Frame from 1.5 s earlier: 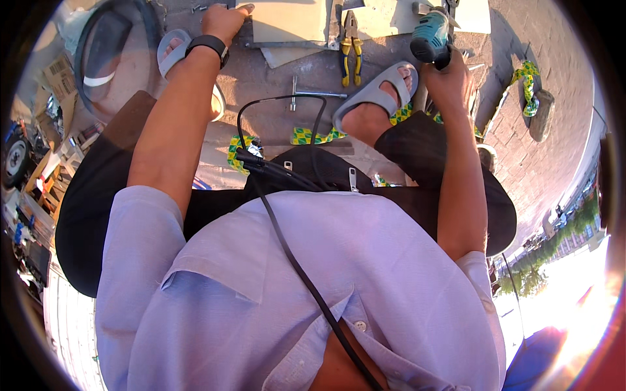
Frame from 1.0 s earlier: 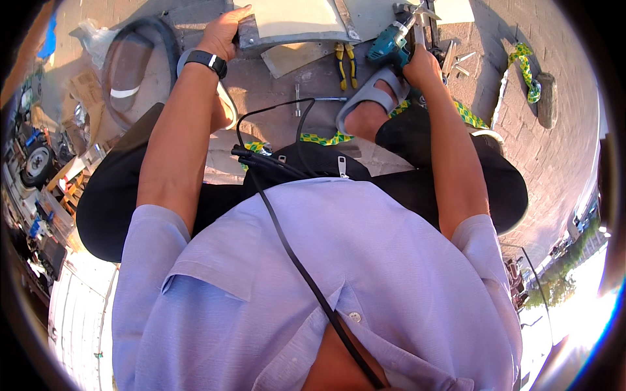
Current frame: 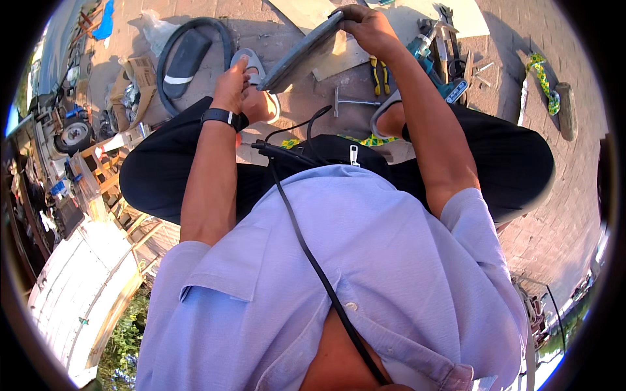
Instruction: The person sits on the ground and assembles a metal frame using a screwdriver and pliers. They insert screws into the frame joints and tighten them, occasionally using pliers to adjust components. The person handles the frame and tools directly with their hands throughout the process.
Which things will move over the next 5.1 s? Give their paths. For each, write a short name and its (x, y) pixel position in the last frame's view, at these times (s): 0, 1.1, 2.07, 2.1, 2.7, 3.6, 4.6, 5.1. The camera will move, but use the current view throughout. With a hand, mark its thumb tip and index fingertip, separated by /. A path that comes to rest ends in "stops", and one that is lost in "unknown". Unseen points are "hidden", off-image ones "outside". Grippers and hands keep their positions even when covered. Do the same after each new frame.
metal-framed beige panel: (303, 51) (305, 47) (289, 69) (287, 68) (292, 77) (296, 62) (285, 72) (336, 56)
left hand: (249, 58)/(254, 68) (294, 39)/(289, 31) (337, 44)/(337, 29) (336, 43)/(337, 29) (351, 46)/(339, 32) (342, 51)/(340, 33) (336, 42)/(335, 31) (337, 37)/(331, 32)
right hand: (337, 24)/(334, 12) (364, 38)/(368, 37) (286, 27)/(285, 26) (284, 25)/(285, 25) (285, 23)/(285, 25) outside outside (358, 32)/(357, 31)

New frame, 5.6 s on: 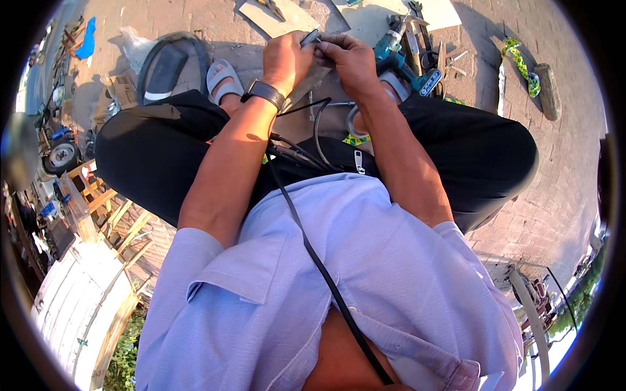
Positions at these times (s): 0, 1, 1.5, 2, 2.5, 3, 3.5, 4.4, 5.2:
metal-framed beige panel: (311, 70) (310, 68) (316, 55) (330, 60) (333, 59) (334, 61) (300, 86) (298, 58) (292, 65)
left hand: (313, 44)/(307, 39) (315, 48)/(310, 42) (319, 50)/(313, 43) (332, 62)/(326, 53) (332, 63)/(328, 58) (336, 69)/(329, 60) (297, 45)/(289, 48) (301, 4)/(299, 3) (238, 60)/(234, 60)
right hand: (323, 43)/(320, 41) (320, 46)/(321, 44) (324, 46)/(327, 47) (342, 60)/(342, 56) (341, 56)/(338, 45) (344, 61)/(340, 49) (347, 67)/(341, 53) (339, 66)/(330, 48) (338, 63)/(328, 46)

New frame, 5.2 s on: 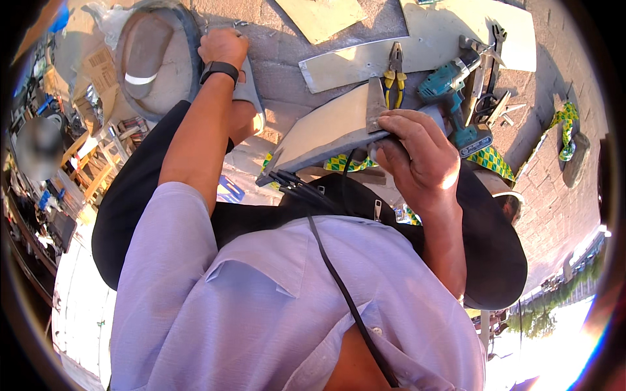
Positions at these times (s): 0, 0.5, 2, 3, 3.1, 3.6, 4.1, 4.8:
metal-framed beige panel: (326, 132) (327, 135) (333, 144) (360, 126) (360, 123) (347, 122) (335, 110) (344, 102)
left hand: (242, 37)/(236, 34) (240, 31)/(235, 30) (380, 107)/(378, 100) (364, 120)/(364, 99) (362, 114)/(364, 93) (354, 89)/(355, 64) (336, 62)/(334, 38) (332, 71)/(333, 50)
right hand: (390, 143)/(387, 122) (386, 144)/(388, 123) (390, 135)/(397, 116) (384, 119)/(389, 97) (383, 112)/(388, 89) (398, 107)/(404, 95) (408, 112)/(414, 102) (432, 88)/(440, 82)

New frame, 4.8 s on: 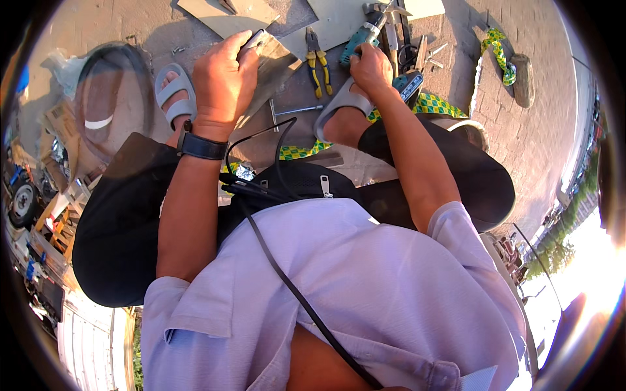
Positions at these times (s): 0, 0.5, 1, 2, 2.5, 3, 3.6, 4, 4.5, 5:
metal-framed beige panel: (268, 70) (272, 64) (265, 64) (263, 90) (263, 91) (263, 91) (265, 93) stops
long green-handled screwdriver: hidden outside outside (350, 117) (348, 122) (346, 118) (350, 120) (345, 119) (361, 116) (344, 119)
left hand: (251, 48)/(249, 33) (257, 58)/(253, 42) (263, 60)/(258, 44) (257, 36)/(255, 25) (260, 36)/(257, 28) (260, 35)/(254, 23) (265, 38)/(256, 26) (264, 38)/(258, 26) stops
right hand: (353, 57)/(358, 50) (363, 33)/(375, 22) outside (372, 144)/(373, 124) (368, 148)/(371, 128) (374, 140)/(370, 127) (385, 134)/(367, 144) (377, 136)/(361, 139) (380, 140)/(386, 128) (384, 134)/(363, 132)

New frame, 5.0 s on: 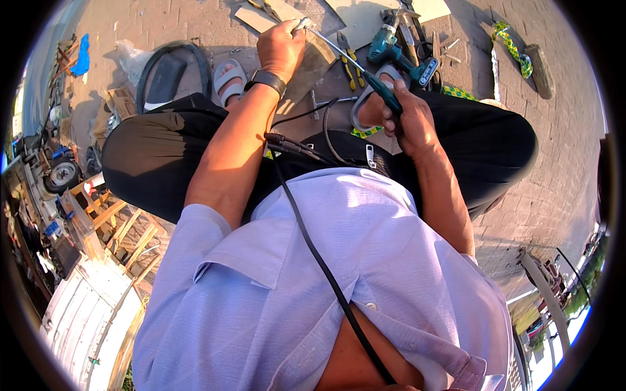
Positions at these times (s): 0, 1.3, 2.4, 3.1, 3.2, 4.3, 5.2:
long green-handled screwdriver: (364, 72) (370, 70) (372, 70) (375, 66) (375, 67) (368, 76) (375, 73)
right hand: (399, 83)/(384, 90) (398, 85)/(392, 95) (400, 86)/(392, 88) (395, 91)/(402, 79) (395, 91)/(401, 81) (385, 83)/(379, 91) (383, 87)/(390, 75)

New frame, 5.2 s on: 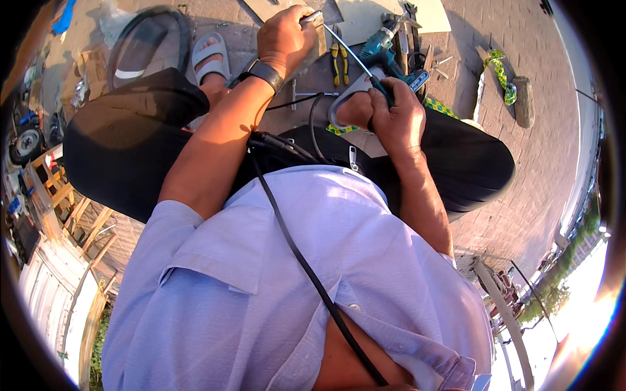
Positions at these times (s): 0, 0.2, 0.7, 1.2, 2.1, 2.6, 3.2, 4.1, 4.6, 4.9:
metal-framed beige panel: (308, 54) (307, 52) (306, 52) (306, 53) (307, 55) (306, 55) (306, 56) (292, 56) (293, 41) (292, 39)
long green-handled screwdriver: (372, 77) (372, 80) (369, 72) (367, 73) (375, 72) (373, 71) (373, 78) (349, 84) (335, 81) (314, 88)
left hand: (312, 21)/(308, 9) (311, 21)/(306, 8) (312, 18)/(305, 7) (308, 18)/(302, 9) (310, 19)/(304, 10) (311, 20)/(304, 10) (311, 19)/(305, 11) (294, 37)/(285, 27) (293, 29)/(284, 20) (289, 29)/(277, 23)
right hand: (376, 93)/(385, 83) (377, 96)/(385, 86) (370, 90)/(379, 83) (376, 80)/(371, 87) (373, 86)/(379, 78) (373, 88)/(380, 74) (368, 87)/(372, 80) (351, 99)/(353, 92) (337, 101)/(339, 92) (365, 68)/(374, 62)

